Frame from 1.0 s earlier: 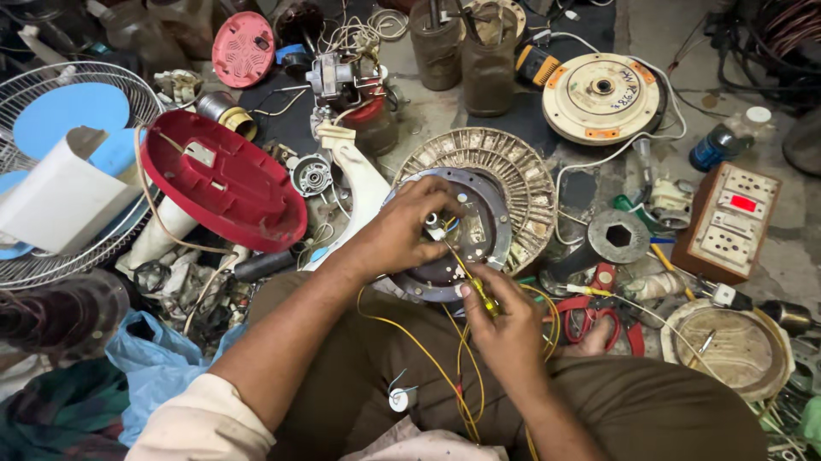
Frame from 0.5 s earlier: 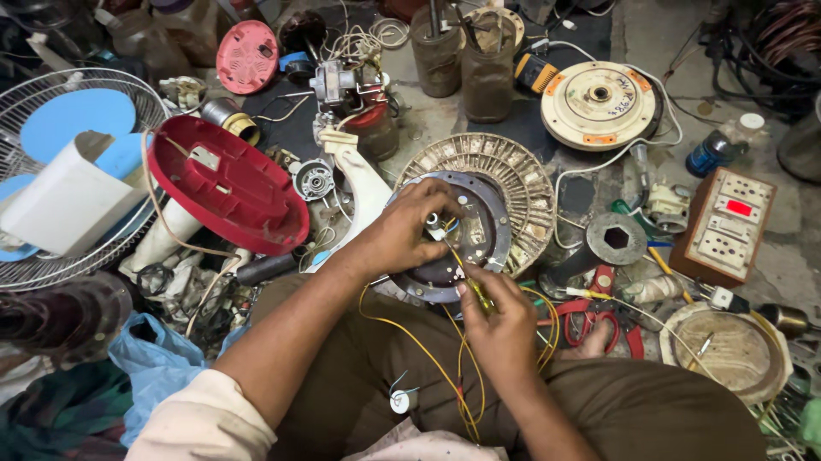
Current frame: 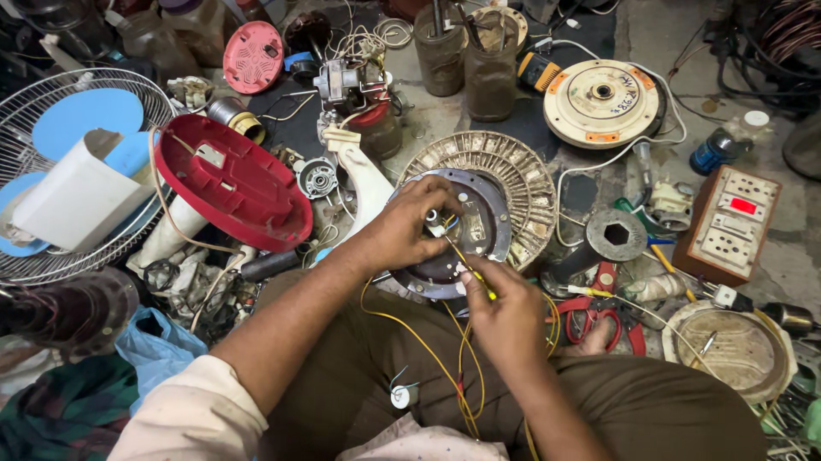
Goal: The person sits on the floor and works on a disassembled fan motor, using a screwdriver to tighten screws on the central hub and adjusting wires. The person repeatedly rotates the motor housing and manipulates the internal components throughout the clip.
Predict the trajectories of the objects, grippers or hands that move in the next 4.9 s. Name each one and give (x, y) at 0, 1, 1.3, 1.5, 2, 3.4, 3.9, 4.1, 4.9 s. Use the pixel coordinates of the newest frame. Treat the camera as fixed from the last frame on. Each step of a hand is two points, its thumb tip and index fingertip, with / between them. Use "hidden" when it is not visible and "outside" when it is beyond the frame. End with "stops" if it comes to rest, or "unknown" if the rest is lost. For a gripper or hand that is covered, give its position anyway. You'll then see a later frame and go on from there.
yellow-handled screwdriver: (477, 277) (467, 262) (467, 260) (460, 243) (456, 242) (467, 247) (464, 242) (464, 243) (522, 211)
left hand: (445, 246)/(458, 211) (437, 229)/(445, 197) (436, 229)/(447, 199) (437, 231)/(447, 201) (435, 234)/(448, 202) (439, 233)/(452, 203) (440, 234)/(451, 203) (442, 237)/(453, 206) (431, 238)/(431, 202)
right hand: (467, 275)/(470, 259) (459, 260)/(458, 240) (459, 255)/(458, 235) (463, 247)/(461, 235) (457, 244)/(460, 237) (458, 246)/(460, 244) (461, 245)/(458, 244) (460, 250)/(462, 245) (490, 218)/(491, 203)

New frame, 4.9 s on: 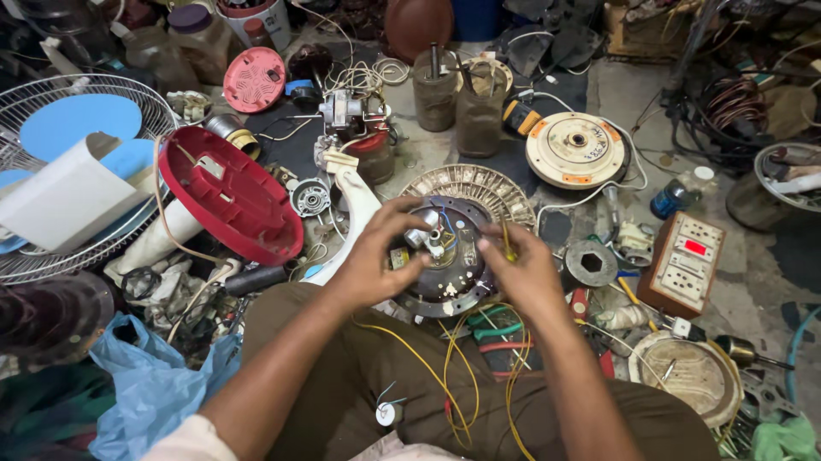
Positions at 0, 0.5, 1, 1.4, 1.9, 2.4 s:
yellow-handled screwdriver: (507, 241) (479, 217) (478, 245) (471, 251) (467, 249) (460, 250)
left hand: (426, 259)/(428, 226) (444, 229)/(441, 214) (432, 268)/(425, 216) (426, 269)/(427, 219) stops
right hand: (478, 245)/(479, 232) (454, 230)/(455, 221) (451, 252)/(452, 241) (451, 260)/(449, 249) (454, 268)/(455, 255) (445, 266)/(445, 256)

